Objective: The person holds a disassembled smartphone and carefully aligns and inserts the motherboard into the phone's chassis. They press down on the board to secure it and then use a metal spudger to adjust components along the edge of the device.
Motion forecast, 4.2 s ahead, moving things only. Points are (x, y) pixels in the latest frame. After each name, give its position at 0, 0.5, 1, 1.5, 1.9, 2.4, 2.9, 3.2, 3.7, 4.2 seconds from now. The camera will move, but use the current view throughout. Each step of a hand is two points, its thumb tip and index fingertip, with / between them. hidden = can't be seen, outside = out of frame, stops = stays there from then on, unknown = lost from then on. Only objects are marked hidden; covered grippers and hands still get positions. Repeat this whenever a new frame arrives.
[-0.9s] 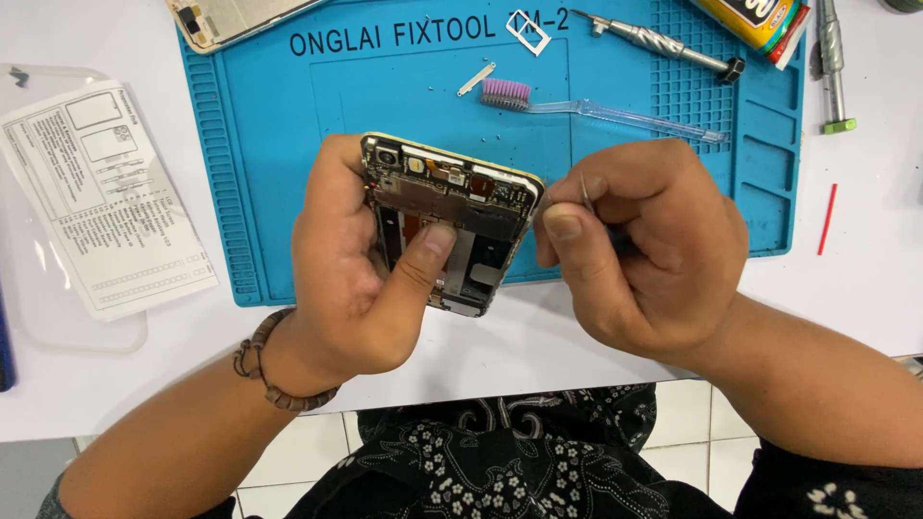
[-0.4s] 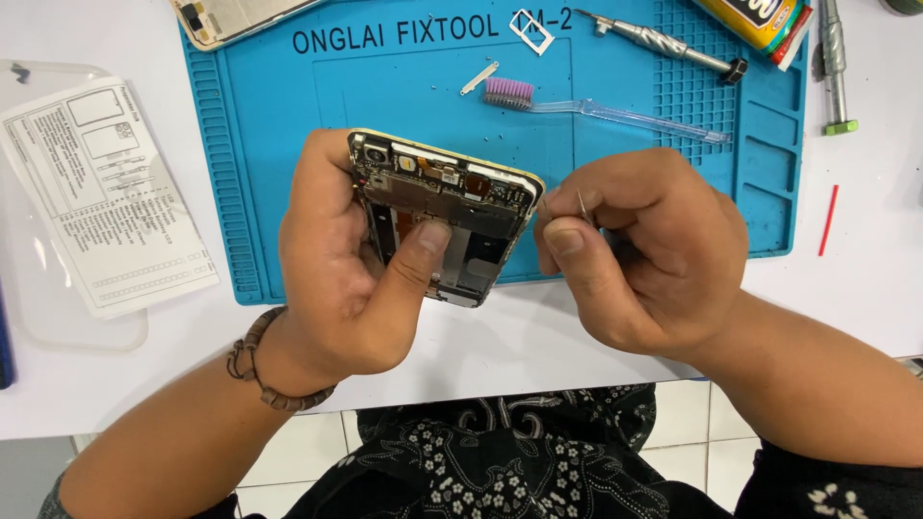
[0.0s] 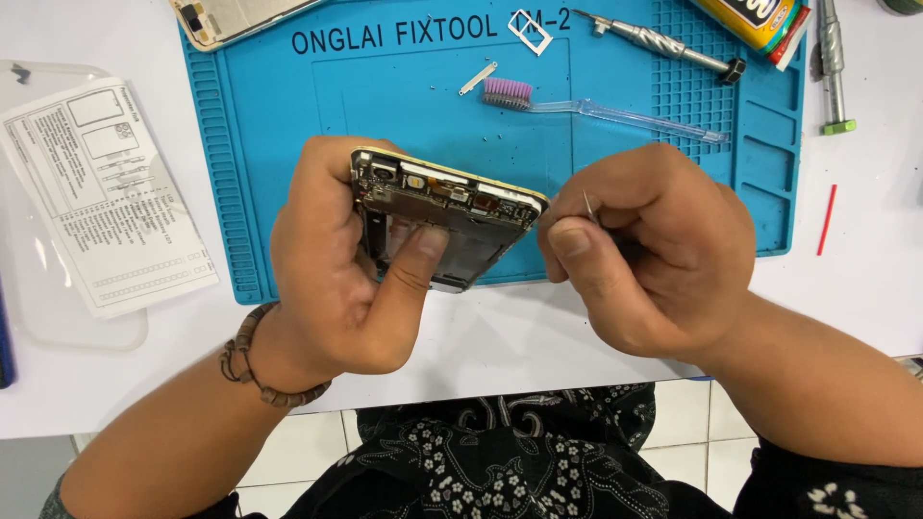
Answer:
disassembled smartphone: (440, 216) (428, 212) (453, 232) (463, 247) (469, 246) (477, 246) (486, 245) (484, 232) (478, 214) (432, 163)
metal tweezers with dark handle: (607, 231) (604, 221) (598, 224) (598, 220) (601, 219) (592, 224) (625, 199) (615, 228) (608, 229) (623, 112)
left hand: (428, 229)/(397, 186) (415, 224)/(395, 219) (418, 229)/(424, 212) (392, 234)/(432, 220) (388, 234)/(437, 216) (408, 229)/(458, 212) (428, 222)/(492, 190) (430, 217)/(495, 170) (448, 203)/(479, 164) (397, 166)/(364, 125)
right hand: (569, 221)/(574, 223) (553, 217)/(581, 207) (534, 232)/(581, 224) (533, 253)/(578, 220) (531, 254)/(579, 217) (525, 262)/(571, 222) (586, 217)/(565, 193) (501, 250)/(521, 220) (503, 214)/(535, 206) (574, 135)/(591, 98)

